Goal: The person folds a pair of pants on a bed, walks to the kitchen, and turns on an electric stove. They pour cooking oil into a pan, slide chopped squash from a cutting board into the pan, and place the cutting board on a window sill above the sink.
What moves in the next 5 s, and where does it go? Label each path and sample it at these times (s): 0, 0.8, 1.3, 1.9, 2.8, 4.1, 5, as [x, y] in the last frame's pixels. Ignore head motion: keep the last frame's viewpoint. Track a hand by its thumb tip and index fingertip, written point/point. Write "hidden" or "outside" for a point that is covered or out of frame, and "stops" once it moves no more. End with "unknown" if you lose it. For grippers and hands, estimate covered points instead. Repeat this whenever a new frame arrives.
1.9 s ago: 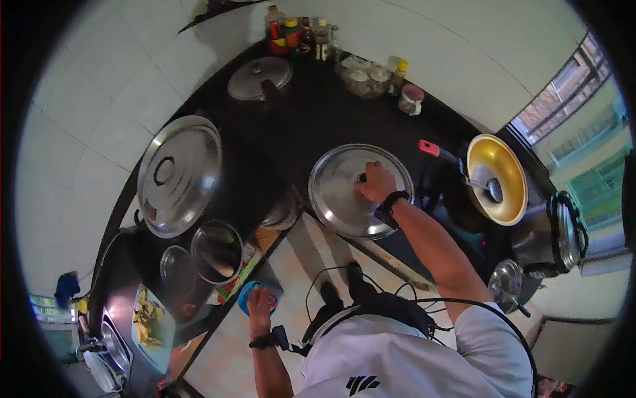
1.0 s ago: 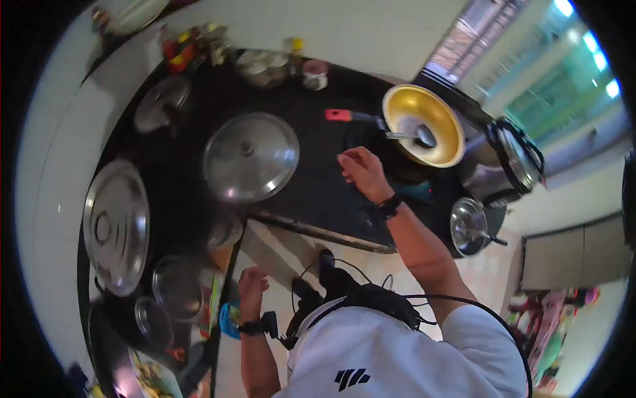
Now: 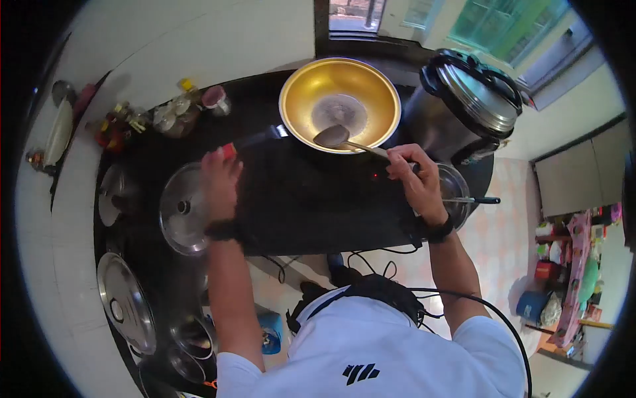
metal spatula: [362, 147] [364, 146] [364, 146] [362, 128] [358, 134] stops
large clear cooking oil bottle: hidden hidden hidden hidden [191, 284] [217, 251] [173, 340]
left hand: [218, 153]/[217, 151] [238, 199]/[238, 195] [239, 211]/[239, 206] [216, 271]/[219, 266] [209, 328]/[212, 325] [249, 356]/[254, 355] [220, 352]/[205, 346]
right hand: [395, 158]/[390, 156] [379, 214]/[384, 190] [375, 197]/[381, 181] [394, 152]/[404, 153] [302, 258]/[299, 251] [229, 253]/[229, 247] [189, 332]/[188, 323]

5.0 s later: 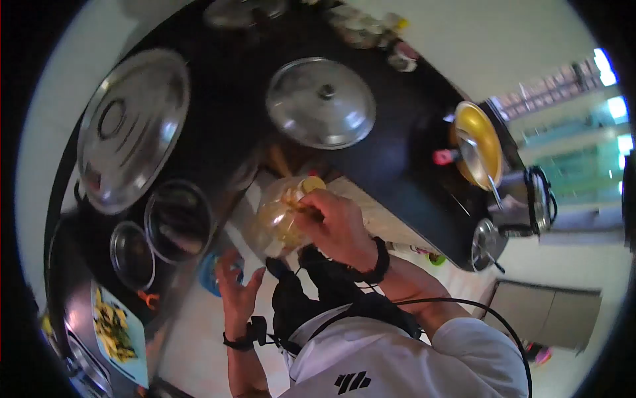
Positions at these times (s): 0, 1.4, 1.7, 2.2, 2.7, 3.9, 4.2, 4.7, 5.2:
large clear cooking oil bottle: [283, 214] [489, 214] [477, 209] [453, 210] [428, 209] [476, 207] [500, 208] [479, 227] [494, 222]
yellow bottle cap: [313, 185] [493, 198] [482, 199] [482, 201] [471, 201] [479, 198] [495, 194] hidden hidden
steel pressure cooker lid with black handle: [540, 200] [540, 200] [540, 200] [540, 198] [570, 200] [537, 198] [546, 202] stops
left hand: [258, 270]/[233, 251] [493, 238]/[490, 194] [479, 231]/[486, 198] [481, 221]/[468, 199] [460, 219]/[447, 198] [479, 221]/[481, 198] [493, 221]/[504, 194] [497, 219]/[496, 183] [496, 223]/[506, 190]
right hand: [297, 218]/[304, 204] [541, 235]/[546, 224] [564, 224]/[566, 220] [556, 203]/[555, 202] [588, 201]/[582, 207] [555, 206]/[557, 204] [556, 221]/[558, 215] [517, 200]/[522, 190] [528, 211]/[525, 198]

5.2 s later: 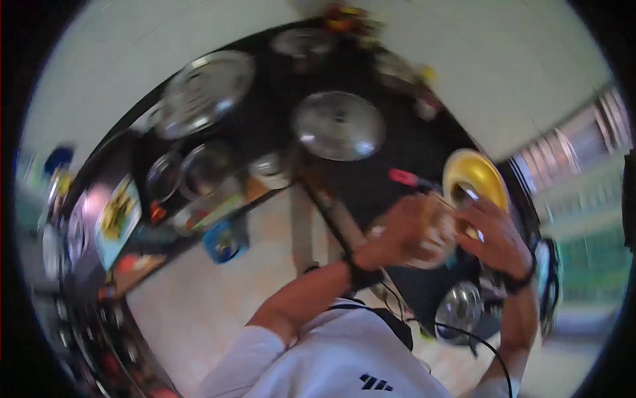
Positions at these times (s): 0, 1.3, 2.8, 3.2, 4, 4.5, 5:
large clear cooking oil bottle: [412, 234] [445, 236] [437, 220] [442, 219] [458, 222] [462, 223] [468, 224]
left hand: [435, 253]/[445, 210] [443, 261]/[447, 209] [347, 210]/[355, 209] [358, 215]/[357, 209] [411, 235]/[396, 209] [420, 235]/[400, 210] [434, 241]/[414, 212]
right hand: [464, 235]/[453, 211] [426, 278]/[435, 270] [485, 230]/[503, 223] [479, 221]/[496, 214] [482, 217]/[491, 214] [486, 219]/[489, 217] [490, 221]/[489, 219]

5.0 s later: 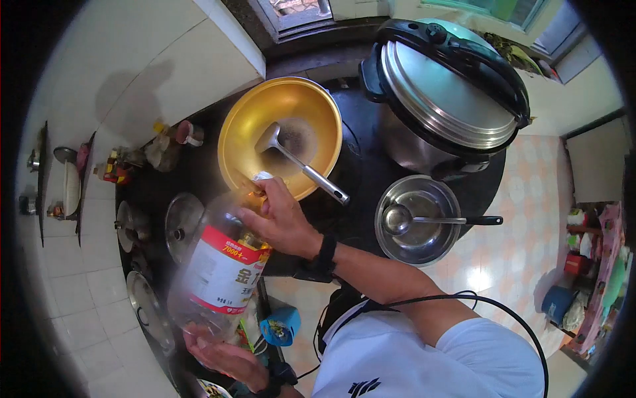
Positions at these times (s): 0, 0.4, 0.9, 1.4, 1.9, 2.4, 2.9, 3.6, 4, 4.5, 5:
large clear cooking oil bottle: [225, 264] [224, 264] [234, 264] [242, 264] [247, 286] [230, 300] [224, 308] [225, 314] [223, 313] [220, 312] [192, 341]
yellow bottle cap: [327, 238] [327, 238] [327, 238] [327, 238] [327, 238] [324, 240] [232, 298] [209, 309] [209, 304] [223, 290] [180, 328]
left hand: [199, 346]/[189, 328] [199, 345]/[191, 327] [209, 344]/[209, 326] [248, 314]/[259, 302] [253, 296]/[259, 283] [229, 334]/[205, 308] [246, 318]/[200, 303] [239, 317]/[199, 299] unknown
right hand: [240, 215]/[256, 191] [241, 216]/[254, 190] [240, 226]/[249, 195] [226, 321]/[215, 295] [245, 348]/[230, 342] [327, 255]/[322, 243] [233, 323]/[207, 304] [208, 330]/[192, 317] [207, 333]/[197, 307] [235, 310]/[235, 296] [317, 280]/[321, 273]

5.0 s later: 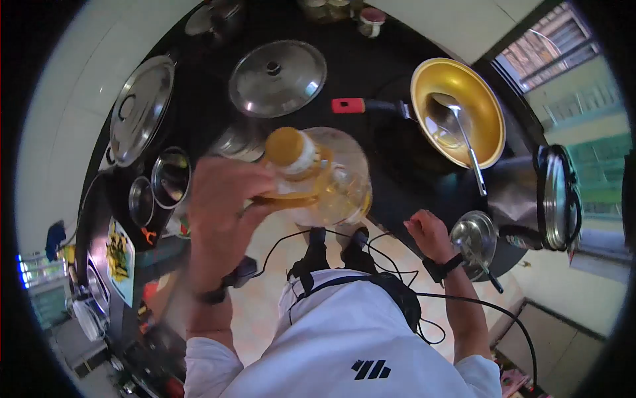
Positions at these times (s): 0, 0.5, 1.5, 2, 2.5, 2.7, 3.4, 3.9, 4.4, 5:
golden pan with red-tipped handle: [457, 113] [457, 113] [457, 113] [457, 113] [457, 113] [459, 114] [464, 107] [469, 112] stops
metal spatula: [463, 135] [463, 135] [463, 135] [463, 135] [463, 135] [461, 132] [511, 164] [483, 162] [477, 128] [492, 172]
large clear cooking oil bottle: [318, 179] [241, 192] hidden hidden hidden hidden hidden hidden hidden hidden
left hand: [272, 207]/[269, 187] [255, 196]/[250, 189] [289, 139]/[286, 137] [296, 162]/[293, 161] [370, 134]/[386, 97] [377, 126]/[380, 97] [402, 94]/[389, 75] [406, 103]/[396, 83] [405, 109]/[401, 91] [397, 108]/[395, 91]
right hand: [408, 225]/[415, 223] [388, 230]/[398, 224] [384, 230]/[395, 221] [386, 230]/[398, 223] [455, 189]/[472, 178] [469, 179]/[482, 170] [538, 208]/[544, 198] [499, 202]/[507, 197] [494, 159]/[499, 154] [509, 211]/[515, 205]

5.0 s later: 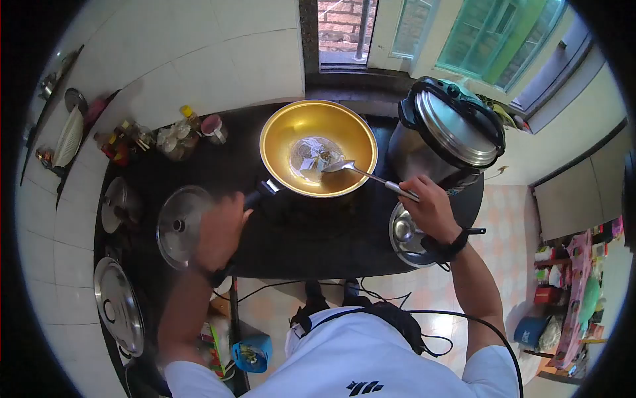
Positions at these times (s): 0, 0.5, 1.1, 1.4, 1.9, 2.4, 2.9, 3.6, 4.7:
metal spatula: [370, 176] [351, 156] [353, 183] [351, 162] [317, 180] stops
left hand: [250, 213]/[238, 205] [255, 221]/[244, 212] [265, 238]/[255, 222] [262, 237]/[252, 220] [249, 230]/[243, 212] [253, 229]/[245, 211] [251, 227]/[243, 209] [250, 232]/[237, 207] outside
right hand: [404, 197]/[405, 188] [374, 178]/[376, 170] [383, 213]/[384, 204] [373, 189]/[375, 180] [360, 228]/[366, 217] [357, 240]/[358, 211] [355, 238]/[355, 207] [342, 245]/[344, 221] [285, 350]/[276, 342]

